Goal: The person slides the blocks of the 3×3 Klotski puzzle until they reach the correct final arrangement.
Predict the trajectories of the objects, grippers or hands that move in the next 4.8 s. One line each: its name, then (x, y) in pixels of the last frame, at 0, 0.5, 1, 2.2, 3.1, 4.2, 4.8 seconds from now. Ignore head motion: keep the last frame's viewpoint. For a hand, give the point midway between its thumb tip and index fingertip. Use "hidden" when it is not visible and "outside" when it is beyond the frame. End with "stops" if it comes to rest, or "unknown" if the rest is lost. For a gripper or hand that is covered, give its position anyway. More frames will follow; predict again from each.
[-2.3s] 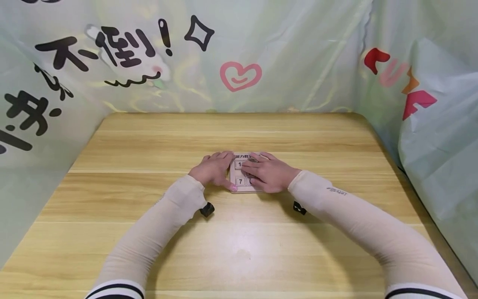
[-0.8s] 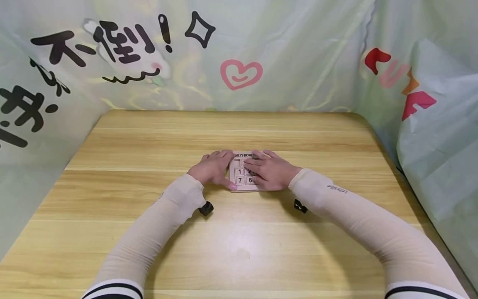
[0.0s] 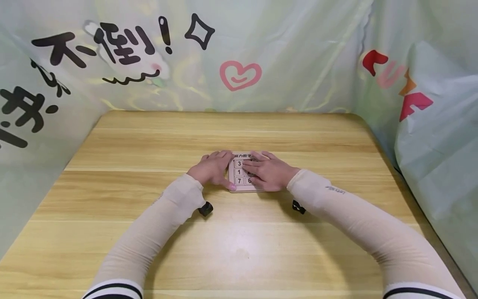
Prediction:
number 5 tile: hidden hidden hidden (260, 171) (251, 171) (248, 167) (248, 167)
right hand: (250, 173) (254, 178) (257, 181) (265, 177) (255, 180) (266, 181) (257, 174)

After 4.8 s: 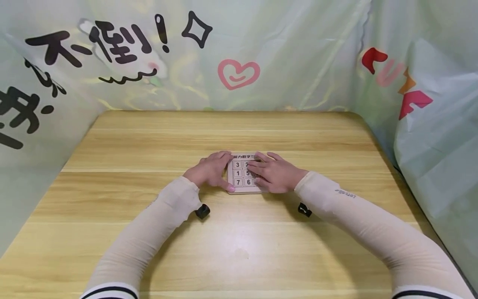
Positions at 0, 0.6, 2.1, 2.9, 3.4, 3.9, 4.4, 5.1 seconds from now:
right hand: (256, 173) (262, 172) (248, 181) (246, 182) (255, 181) (245, 173) (246, 180) (250, 173)

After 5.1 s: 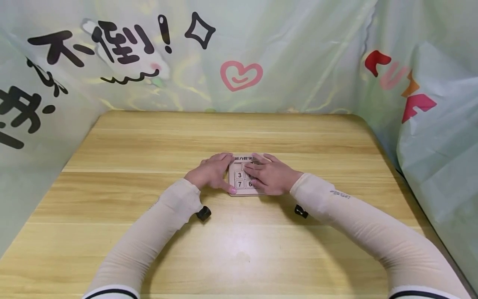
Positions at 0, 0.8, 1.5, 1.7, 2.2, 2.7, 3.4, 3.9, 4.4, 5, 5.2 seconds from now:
number 1 tile: hidden hidden (249, 174) (249, 167) (248, 166) (248, 166) (249, 166) (249, 167) (244, 167) (240, 166) (240, 166)
number 3 tile: (240, 175) (240, 175) (240, 175) (240, 175) (240, 176) (248, 175) hidden hidden (250, 175) stops
number 5 tile: (247, 167) (240, 167) (239, 167) (239, 167) (239, 167) (239, 167) (239, 173) stops

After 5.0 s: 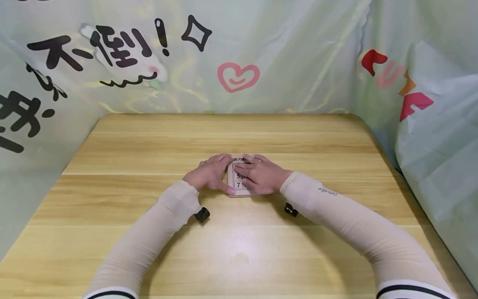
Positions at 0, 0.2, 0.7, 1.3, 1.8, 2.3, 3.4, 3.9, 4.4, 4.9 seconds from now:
right hand: (242, 175) (248, 172) (264, 173) unknown

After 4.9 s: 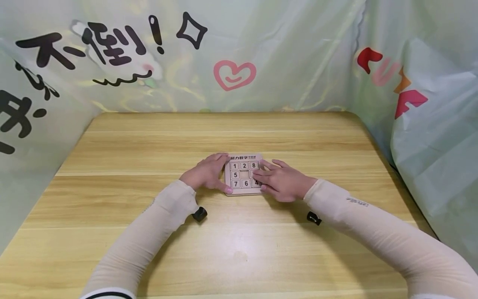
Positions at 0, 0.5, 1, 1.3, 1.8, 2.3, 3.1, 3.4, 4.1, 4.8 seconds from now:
number 8 tile: (254, 165) (254, 165) (254, 165) (254, 165) (253, 165) (245, 166) stops
right hand: (260, 183) (262, 178) (252, 173) (253, 180) (257, 175) (250, 173) (260, 182) (258, 174) (256, 176) (255, 183)

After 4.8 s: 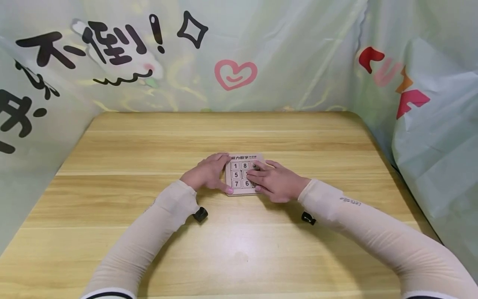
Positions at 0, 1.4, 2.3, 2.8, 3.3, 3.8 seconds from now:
number 6 tile: (247, 184) (247, 184) (247, 183) (246, 178) stops

